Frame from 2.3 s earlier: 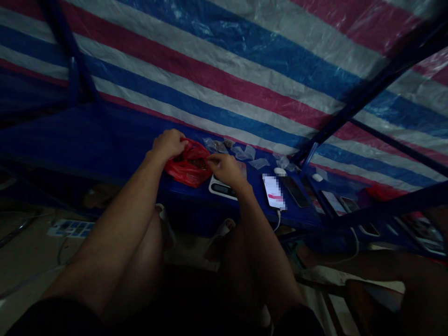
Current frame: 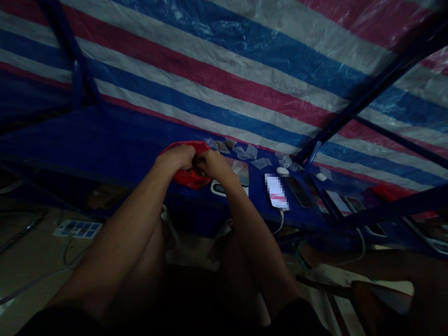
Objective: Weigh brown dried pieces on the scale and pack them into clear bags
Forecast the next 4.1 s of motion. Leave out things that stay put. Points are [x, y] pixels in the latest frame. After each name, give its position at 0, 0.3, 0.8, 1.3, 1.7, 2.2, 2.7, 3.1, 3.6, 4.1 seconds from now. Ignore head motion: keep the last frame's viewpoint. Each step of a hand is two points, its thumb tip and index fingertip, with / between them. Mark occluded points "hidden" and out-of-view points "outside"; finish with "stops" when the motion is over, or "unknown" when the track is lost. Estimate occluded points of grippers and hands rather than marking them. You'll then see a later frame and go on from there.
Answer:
portion of brown dried pieces: hidden hidden [210, 155] [234, 157] [237, 164] [236, 167] stops

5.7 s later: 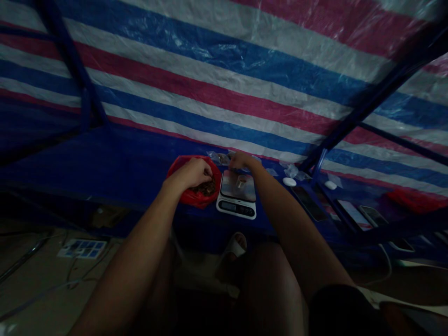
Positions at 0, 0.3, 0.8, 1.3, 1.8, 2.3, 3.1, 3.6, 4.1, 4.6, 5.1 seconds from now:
left hand: [209, 178]/[212, 178] [222, 176]/[225, 176] [244, 171]/[248, 169] [246, 177]/[251, 173] [248, 175]/[253, 172] [245, 163]/[243, 166] [203, 180]/[208, 182] [223, 172]/[227, 170] [245, 174]/[253, 172] stops

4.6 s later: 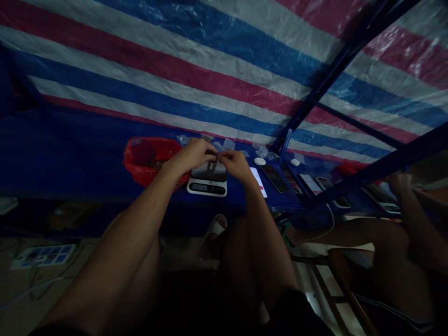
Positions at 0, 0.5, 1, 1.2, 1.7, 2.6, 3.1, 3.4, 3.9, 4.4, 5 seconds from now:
left hand: [215, 158]/[220, 157] [213, 158]/[220, 155] [215, 158]/[220, 153] [214, 156]/[221, 153] [213, 156]/[221, 153] [214, 153]/[219, 151] [213, 154]/[219, 152] [211, 152]/[220, 151] [212, 153]/[219, 150] [211, 155]/[219, 154] [200, 147]/[208, 145]
right hand: [217, 158]/[215, 160] [218, 155]/[216, 160] [218, 156]/[215, 160] [219, 157]/[216, 159] [219, 170]/[217, 172] [213, 159]/[215, 161] [217, 155]/[216, 159] [217, 156]/[216, 159] [218, 155]/[217, 159] [218, 155]/[217, 158] [225, 152]/[221, 153]

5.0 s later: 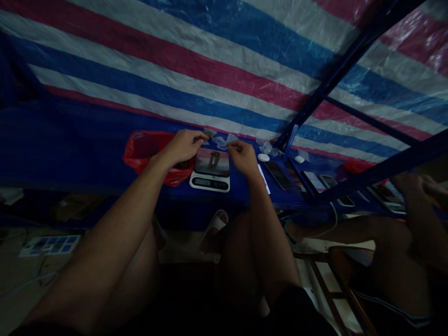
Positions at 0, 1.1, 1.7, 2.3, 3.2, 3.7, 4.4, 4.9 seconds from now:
small clear plastic bag: hidden [190, 138] [196, 137] [209, 145] [213, 149] [214, 149] stops
left hand: [203, 141]/[211, 140] [188, 141]/[191, 137] [192, 137]/[193, 137] [203, 144]/[207, 143] [209, 148]/[212, 145] [211, 149]/[215, 147] [211, 151]/[219, 149] [214, 152]/[219, 148]
right hand: [229, 147]/[224, 147] [227, 161]/[221, 150] [212, 162]/[214, 157] [211, 156]/[213, 154] [211, 155]/[209, 153] [211, 158]/[216, 154] [213, 158]/[218, 158] [210, 156]/[219, 155]

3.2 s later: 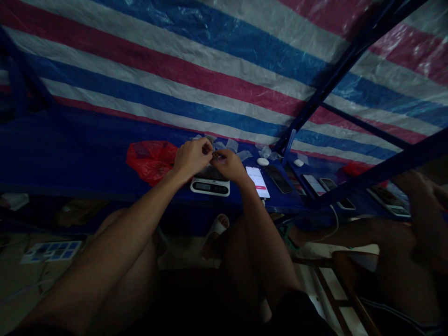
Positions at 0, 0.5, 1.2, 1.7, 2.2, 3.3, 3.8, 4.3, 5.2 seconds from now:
right hand: [211, 160]/[210, 158] [211, 162]/[216, 159] [213, 163]/[218, 163] [210, 161]/[219, 160] [213, 156]/[215, 151] [210, 147]/[214, 145] [211, 147]/[215, 147] [214, 145]/[217, 146] [218, 138]/[219, 144]

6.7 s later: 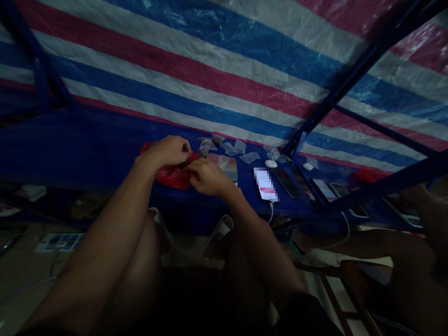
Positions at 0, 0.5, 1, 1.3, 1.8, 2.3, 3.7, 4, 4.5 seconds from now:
portion of brown dried pieces: hidden hidden hidden [191, 160] [213, 149] [228, 153] [228, 155] [228, 155] [223, 162]
left hand: [186, 157]/[191, 157] [186, 176]/[193, 176] unknown
right hand: [192, 177]/[182, 175] [221, 152]/[211, 151] [231, 152]/[223, 150] [230, 152]/[223, 150] [236, 151]/[228, 149] [237, 153]/[230, 152] [236, 154]/[230, 153] [235, 155]/[229, 154] [227, 161]/[221, 161]

